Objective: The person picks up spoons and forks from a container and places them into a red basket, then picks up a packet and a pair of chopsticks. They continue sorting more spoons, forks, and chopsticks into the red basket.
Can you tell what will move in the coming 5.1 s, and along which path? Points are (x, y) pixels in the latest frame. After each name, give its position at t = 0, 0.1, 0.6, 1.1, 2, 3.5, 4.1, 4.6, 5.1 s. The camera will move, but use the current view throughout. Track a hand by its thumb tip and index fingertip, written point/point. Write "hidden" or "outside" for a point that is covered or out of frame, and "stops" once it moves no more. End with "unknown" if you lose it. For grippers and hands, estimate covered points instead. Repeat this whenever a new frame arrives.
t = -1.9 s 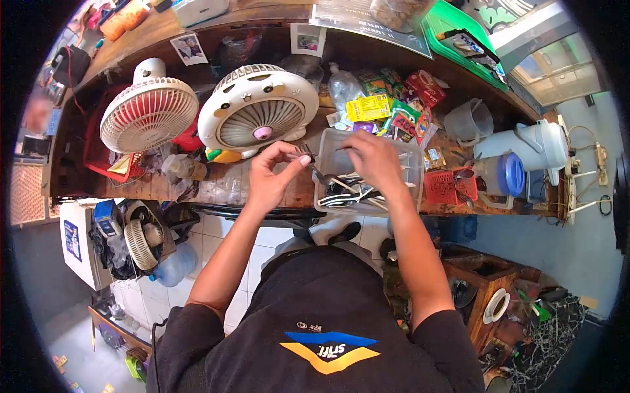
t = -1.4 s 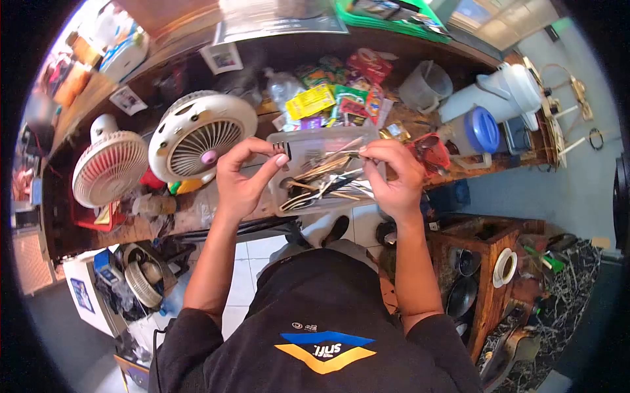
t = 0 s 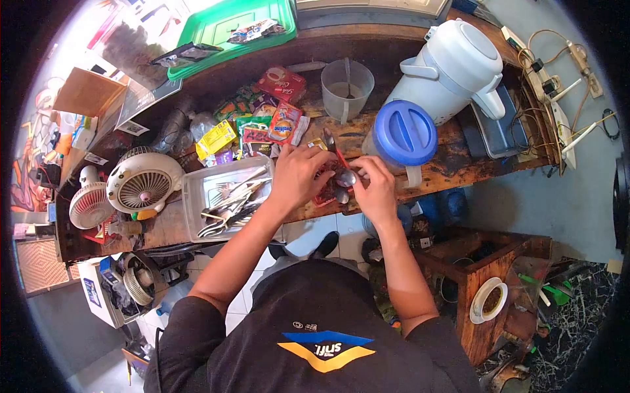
metal spoon: (345, 179) (346, 182) (319, 169) (319, 169) (319, 169) (319, 169) (319, 169) (319, 169) hidden
wooden chopstick: hidden hidden hidden hidden (193, 209) (176, 226) (171, 225) (184, 216) (204, 205)
wooden chopstick: hidden hidden hidden hidden hidden (238, 197) (200, 200) (226, 194) (261, 181)
left hand: (330, 173)/(331, 160) (328, 175)/(332, 160) (293, 199)/(291, 188) (181, 216)/(177, 211) (178, 212)/(187, 210) (172, 222)/(176, 218) (166, 221)/(172, 218) (179, 212)/(184, 208) (200, 201)/(205, 196)
right hand: (353, 174)/(353, 163) (358, 175)/(357, 164) (323, 188)/(325, 181) (226, 220)/(222, 208) (181, 214)/(176, 207) (231, 205)/(229, 200) (206, 215)/(202, 212) (222, 230)/(223, 212) (258, 211)/(246, 213)

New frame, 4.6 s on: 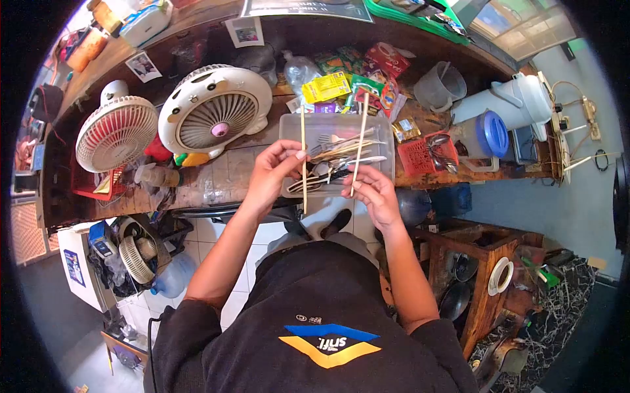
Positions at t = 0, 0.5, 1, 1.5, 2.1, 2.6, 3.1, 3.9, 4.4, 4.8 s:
wooden chopstick: (303, 160) (356, 149) (469, 127) (461, 136) (458, 147) hidden hidden hidden hidden hidden
wooden chopstick: (359, 144) (422, 140) (485, 133) (466, 135) (447, 146) (451, 142) (444, 134) stops
left hand: (301, 153)/(303, 150) (357, 143)/(356, 139) (470, 132)/(465, 126) (460, 141)/(458, 136) (459, 148)/(459, 141) (458, 160)/(460, 149) (422, 148)/(422, 135) (291, 171)/(291, 163) (303, 173)/(298, 164) (297, 159)/(297, 152)
right hand: (355, 182)/(352, 164) (422, 165)/(406, 166) (480, 146)/(475, 143) (460, 146)/(458, 142) (451, 146)/(449, 139) (460, 145)/(459, 134) (465, 156)/(472, 148) (324, 167)/(314, 161) (336, 152)/(330, 147) (340, 155)/(337, 148)

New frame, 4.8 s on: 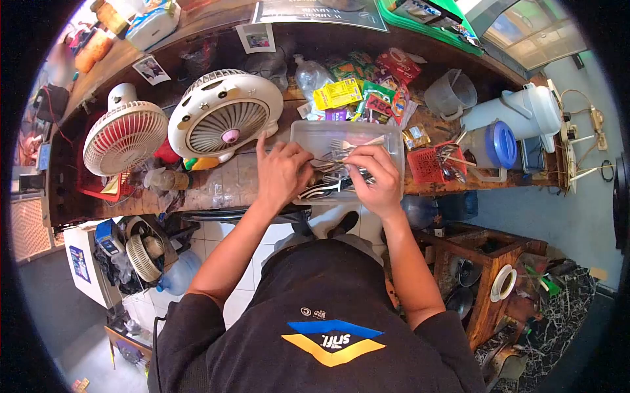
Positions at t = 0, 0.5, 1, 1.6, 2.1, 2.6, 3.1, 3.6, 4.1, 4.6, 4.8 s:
metal spoon: (321, 163) (299, 147) (398, 137) (475, 151) (474, 157) (462, 159) hidden hidden hidden hidden hidden
metal fork: (340, 164) (332, 161) (451, 156) (492, 157) (471, 164) hidden hidden hidden hidden hidden hidden
left hand: (308, 167)/(308, 160) (293, 148)/(299, 136) (381, 135)/(398, 125) (464, 152)/(476, 146) (467, 155)/(477, 150) (459, 161)/(466, 151) (430, 171)/(446, 163) (321, 178)/(332, 169) (314, 180)/(324, 172) (326, 157)/(322, 141) (326, 161)/(320, 142)
right hand: (351, 166)/(348, 160) (347, 162)/(348, 156) (466, 162)/(477, 161) (497, 163)/(503, 160) (474, 164)/(476, 159) (480, 165)/(479, 161) (468, 184)/(468, 188) (373, 190)/(375, 189) (375, 202)/(378, 203) (373, 189)/(382, 187) (371, 168)/(376, 164)

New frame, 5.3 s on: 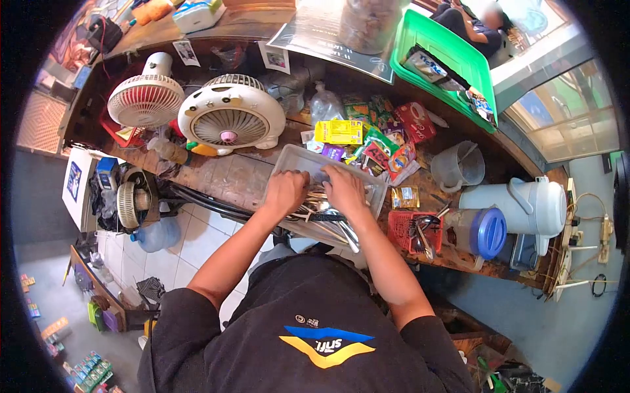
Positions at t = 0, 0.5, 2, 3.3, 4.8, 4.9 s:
metal fork: (313, 185) (308, 181) (280, 180) (451, 249) hidden hidden
metal fork: (325, 184) (324, 180) (319, 208) (453, 246) hidden hidden
left hand: (306, 187)/(303, 182) (300, 181)/(301, 174) (282, 177)/(278, 168) (462, 241)/(465, 239) (253, 204)/(255, 199) (244, 206)/(248, 200)
right hand: (325, 183)/(324, 169) (326, 180)/(326, 169) (328, 215)/(332, 212) (454, 250)/(459, 249) (313, 222)/(317, 212) (307, 211)/(310, 202)

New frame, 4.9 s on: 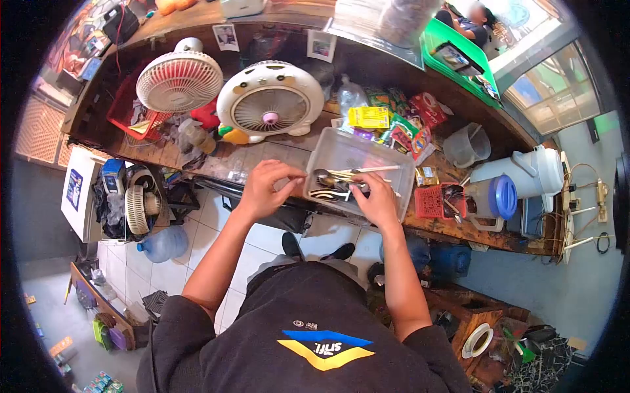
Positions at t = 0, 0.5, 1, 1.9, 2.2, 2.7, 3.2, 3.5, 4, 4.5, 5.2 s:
metal spoon: (328, 176) (325, 174) (368, 163) (380, 171) (375, 171) (363, 176) (501, 206) (496, 206) (473, 207) hidden hidden
metal spoon: hidden hidden hidden (337, 176) (341, 166) (340, 162) (453, 176) (483, 192) (465, 200) hidden hidden
left hand: (297, 181)/(301, 175) (294, 182)/(298, 177) (321, 167)/(323, 161) (324, 178)/(322, 170) (325, 164)/(330, 160) (327, 152)/(330, 145) (442, 167)/(452, 163) (475, 185)/(483, 185) (458, 200)/(468, 196) (457, 197)/(464, 191) (312, 172)/(317, 164)
right hand: (353, 186)/(354, 178) (324, 176)/(325, 165) (374, 154)/(375, 150) (378, 165)/(378, 158) (376, 167)/(375, 161) (372, 177)/(373, 168) (491, 209)/(497, 207) (488, 211)/(492, 207) (468, 212)/(470, 205) (481, 214)/(489, 208) (359, 186)/(359, 177)

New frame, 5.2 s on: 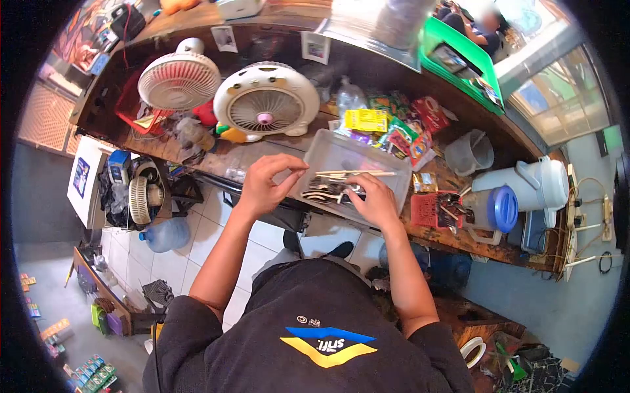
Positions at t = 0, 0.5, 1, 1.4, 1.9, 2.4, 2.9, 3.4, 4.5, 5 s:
metal fork: hidden hidden (337, 183) (340, 178) (367, 182) (373, 184) (367, 181) (350, 176) (487, 226) (466, 225)
metal spoon: hidden hidden hidden hidden hidden (342, 180) (341, 166) (325, 156) (477, 203) (468, 220)
left hand: (299, 174)/(303, 166) (270, 175)/(274, 169) (296, 179)/(301, 174) (314, 179)/(316, 175) (329, 186)/(326, 181) (328, 183)/(329, 181) (328, 156)/(329, 151) (321, 142)/(322, 135) (469, 198)/(474, 198) (462, 224)/(470, 220)
right hand: (350, 189)/(350, 180) (340, 188)/(337, 182) (348, 188)/(344, 184) (347, 184)/(345, 182) (376, 179)/(379, 174) (383, 185)/(385, 180) (376, 186)/(379, 181) (359, 180)/(361, 173) (491, 231)/(497, 230) (468, 229)/(472, 224)

